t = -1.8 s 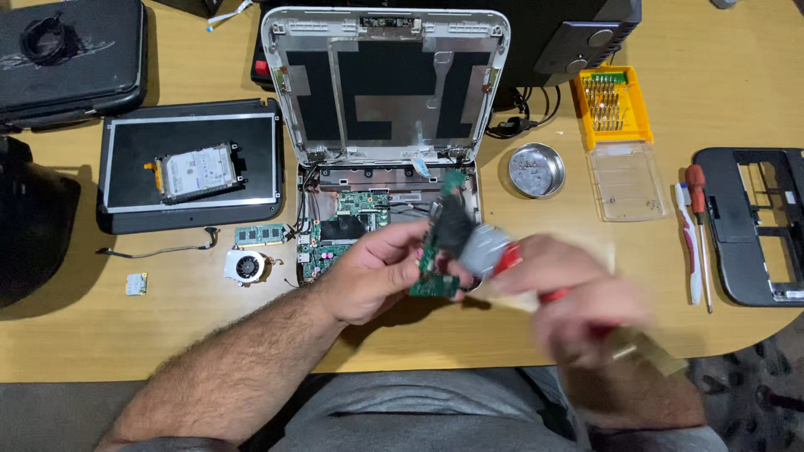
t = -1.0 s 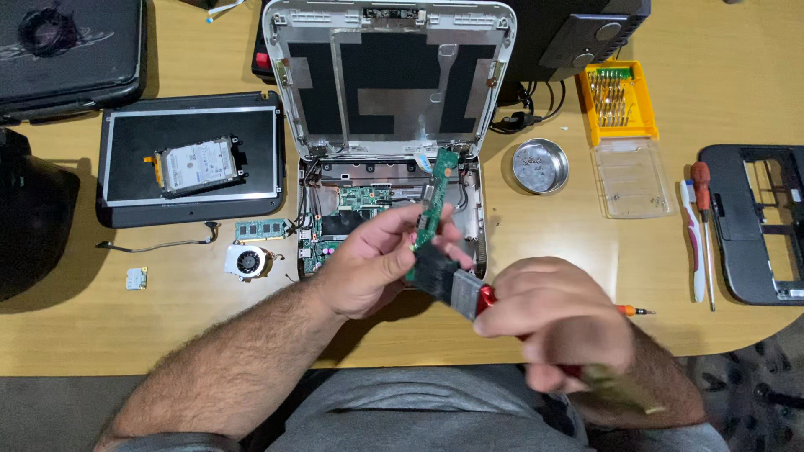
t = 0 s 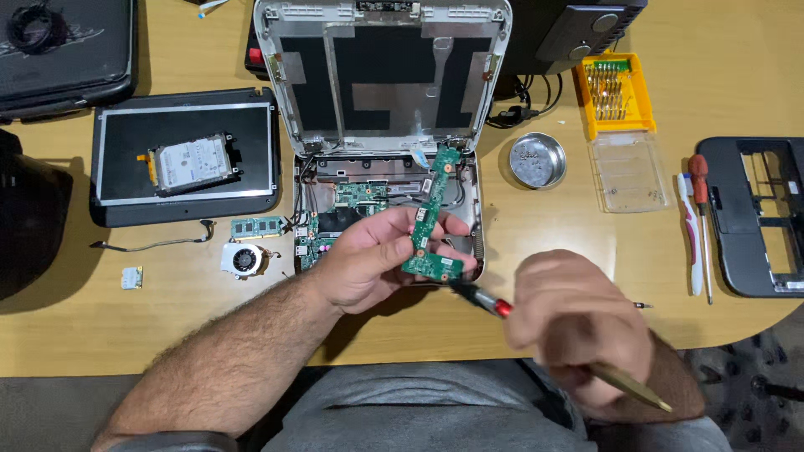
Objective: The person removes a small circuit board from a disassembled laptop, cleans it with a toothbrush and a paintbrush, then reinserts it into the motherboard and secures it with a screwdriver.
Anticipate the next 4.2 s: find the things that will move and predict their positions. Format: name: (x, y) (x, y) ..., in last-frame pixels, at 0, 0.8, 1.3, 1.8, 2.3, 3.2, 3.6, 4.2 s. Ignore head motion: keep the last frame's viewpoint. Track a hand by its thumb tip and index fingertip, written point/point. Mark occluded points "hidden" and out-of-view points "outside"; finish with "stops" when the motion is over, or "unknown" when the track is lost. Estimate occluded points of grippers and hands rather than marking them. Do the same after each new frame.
green L-shaped circuit board: (427, 220) (422, 218) (443, 234) (447, 247) (453, 248) (449, 233) (451, 240) (439, 231)
red-handled paintbrush: (534, 326) (579, 284) (569, 257) (594, 259) (620, 218) (496, 242) (493, 240) (531, 230)
left hand: (417, 248)/(440, 237) (417, 257)/(444, 228) (426, 276)/(447, 253) (426, 275)/(459, 257) (423, 286)/(458, 268) (454, 282)/(442, 248) (436, 257)/(444, 244) (432, 251)/(439, 211)
right hand: (557, 341)/(534, 348) (618, 332)/(605, 316) (561, 276)/(589, 254) (585, 301)/(617, 275) (632, 240)/(656, 234) (460, 243)/(470, 227) (460, 244)/(473, 228) (500, 233)/(506, 220)

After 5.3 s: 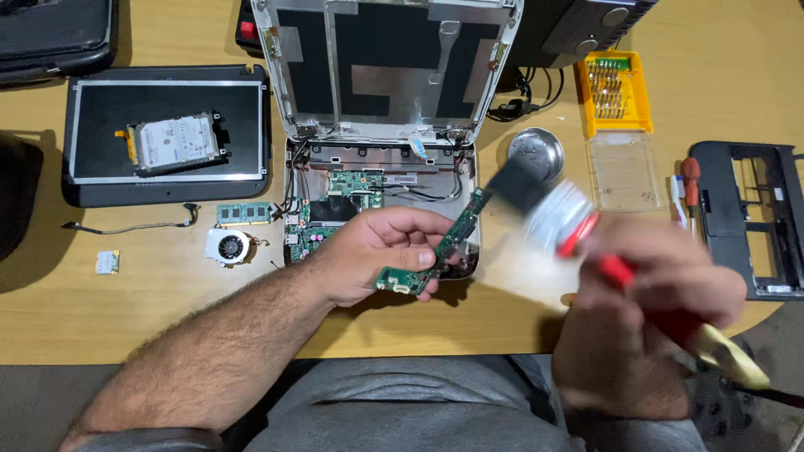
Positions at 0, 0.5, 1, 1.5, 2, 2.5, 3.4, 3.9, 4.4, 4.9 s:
green L-shaped circuit board: (450, 244) (449, 249) (439, 268) (449, 245) (435, 242) (421, 243) (425, 228) (429, 213) (424, 220) (405, 222)
red-handled paintbrush: (611, 264) (590, 249) (570, 297) (608, 260) (602, 284) (601, 259) (555, 317) (515, 295) (559, 311) (569, 287)
left hand: (431, 262)/(456, 230) (434, 269)/(460, 243) (435, 271)/(459, 242) (432, 262)/(456, 233) (415, 268)/(443, 239) (402, 268)/(432, 234) (427, 246)/(434, 212) (428, 246)/(433, 214) (426, 236)/(430, 209) (421, 237)/(415, 216)
right hand: (600, 305)/(635, 279) (582, 287)/(603, 273) (586, 318)/(593, 287) (590, 286)/(612, 286) (620, 308)/(624, 292) (636, 304)/(630, 284) (556, 347)/(551, 325) (521, 341)/(519, 323) (563, 337)/(559, 306) (549, 311)/(557, 300)

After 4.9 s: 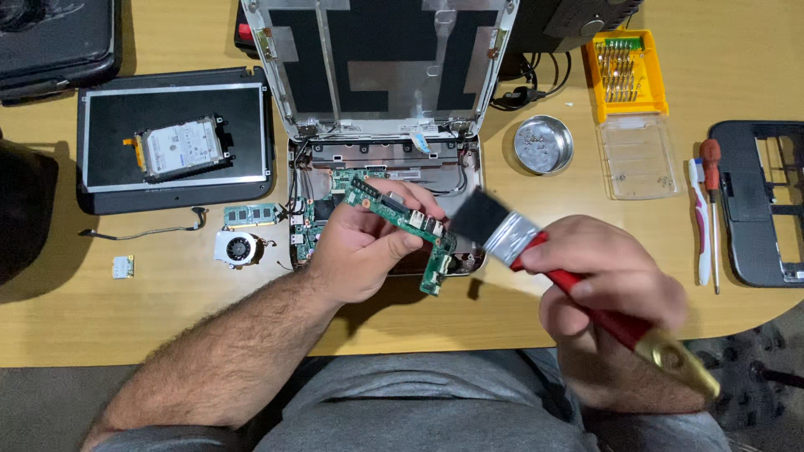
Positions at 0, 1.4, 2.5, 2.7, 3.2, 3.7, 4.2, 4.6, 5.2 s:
green L-shaped circuit board: (404, 218) (406, 224) (397, 213) (388, 203) (388, 210) (397, 212) (397, 208) (384, 182) (372, 170)
red-handled paintbrush: (572, 282) (540, 323) (600, 289) (553, 324) (595, 286) (550, 330) (547, 343) (766, 270) (607, 194)
left hand: (421, 234)/(414, 212) (422, 238)/(415, 215) (411, 223)/(401, 202) (400, 215)/(391, 193) (397, 225)/(388, 199) (414, 223)/(409, 202) (412, 219)/(401, 200) (397, 201)/(392, 173) (384, 187)/(375, 163)
right hand: (550, 307)/(560, 296) (543, 353)/(543, 318) (607, 327)/(594, 303) (542, 346)/(547, 337) (603, 320)/(604, 298) (533, 360)/(529, 321) (526, 383)/(515, 345) (777, 291)/(776, 278) (597, 226)/(595, 198)

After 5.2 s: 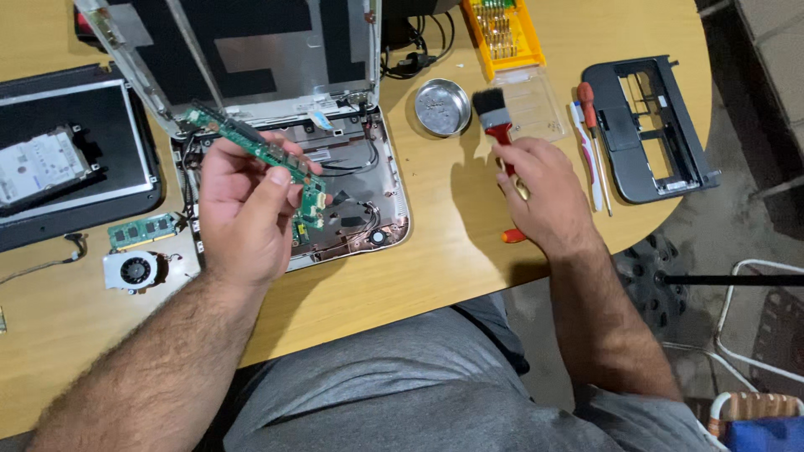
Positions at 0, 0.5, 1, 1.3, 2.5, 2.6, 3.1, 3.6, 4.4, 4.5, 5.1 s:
green L-shaped circuit board: (268, 153) (290, 163) (354, 214) (349, 203) (411, 149) (412, 150) (411, 155) (420, 138) (407, 154) (397, 163) (381, 178)
red-handled paintbrush: (505, 144) (478, 112) (474, 101) stops
left hand: (285, 170)/(269, 146) (302, 179)/(298, 152) (355, 218)/(361, 200) (352, 215)/(362, 199) (360, 243)/(354, 232) (361, 242)/(355, 234) (368, 240)/(364, 229) (361, 219)/(372, 211) (366, 221)/(375, 222) (357, 224)/(374, 219) (348, 242)/(345, 235)
right hand: (503, 176)/(496, 150) (470, 179)/(472, 115) (373, 281)/(340, 141) (362, 259)/(322, 143) (420, 196)/(407, 111) (421, 196)/(407, 113) (422, 200)/(403, 120) (423, 189)/(416, 103) (418, 199)/(397, 121) (410, 208)/(385, 132) (393, 221)/(371, 152)

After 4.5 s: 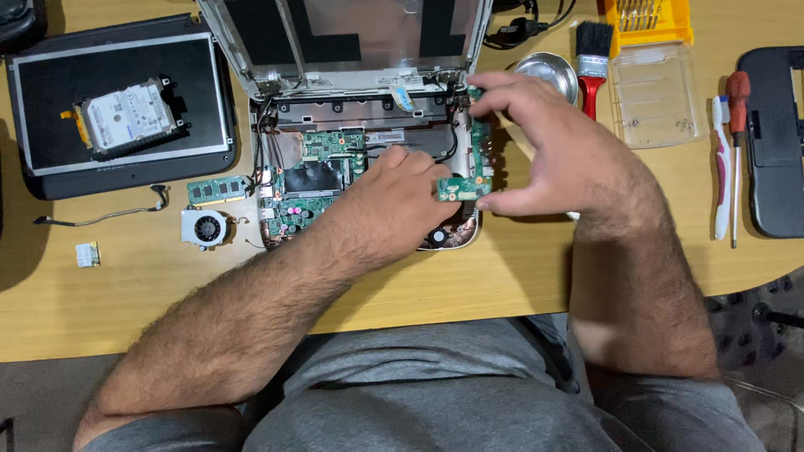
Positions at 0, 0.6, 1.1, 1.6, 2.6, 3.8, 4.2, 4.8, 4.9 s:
green L-shaped circuit board: (479, 156) (458, 167) (461, 173) (462, 158) stops
orange precision screwdriver: hidden hidden hidden hidden hidden (608, 229) (723, 164) (761, 150) (758, 158)
left hand: (421, 212)/(440, 209) (408, 229)/(406, 221) (430, 226)/(409, 213) (427, 215)/(420, 194) (402, 205)/(416, 199) (415, 217)/(422, 193) (417, 217)/(417, 197) (418, 221)/(425, 190) (417, 219)/(426, 191)
right hand: (484, 207)/(470, 116) (461, 215)/(450, 135) (462, 217)/(451, 149) (482, 194)/(477, 135) (502, 162)/(494, 121) (616, 232)/(608, 226) (712, 190)/(725, 174) (750, 168)/outside (736, 178)/outside

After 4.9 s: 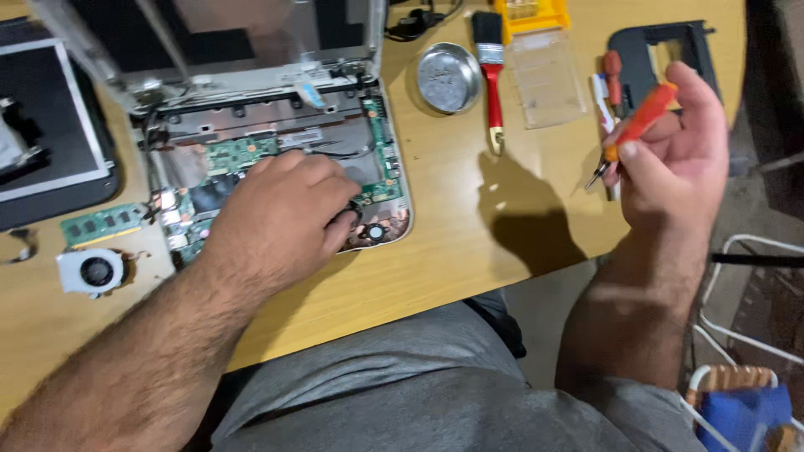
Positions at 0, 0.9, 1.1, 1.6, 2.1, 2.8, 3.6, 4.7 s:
orange precision screwdriver: (634, 126) (449, 94) (448, 90) (460, 97) (433, 146) (432, 170) (412, 197) (426, 61)
left hand: (349, 223)/(353, 192) (346, 220)/(352, 193) (347, 217)/(353, 190) (362, 217)/(363, 177) (369, 206)/(376, 182) (369, 205)/(367, 200) (365, 215)/(359, 208) (353, 215)/(357, 199)
right hand: (621, 145)/(664, 73) (439, 101)/(449, 69) (437, 101)/(447, 65) (455, 101)/(472, 69) (438, 151)/(459, 111) (441, 177)/(466, 146) (411, 219)/(419, 178) (419, 67)/(446, 12)

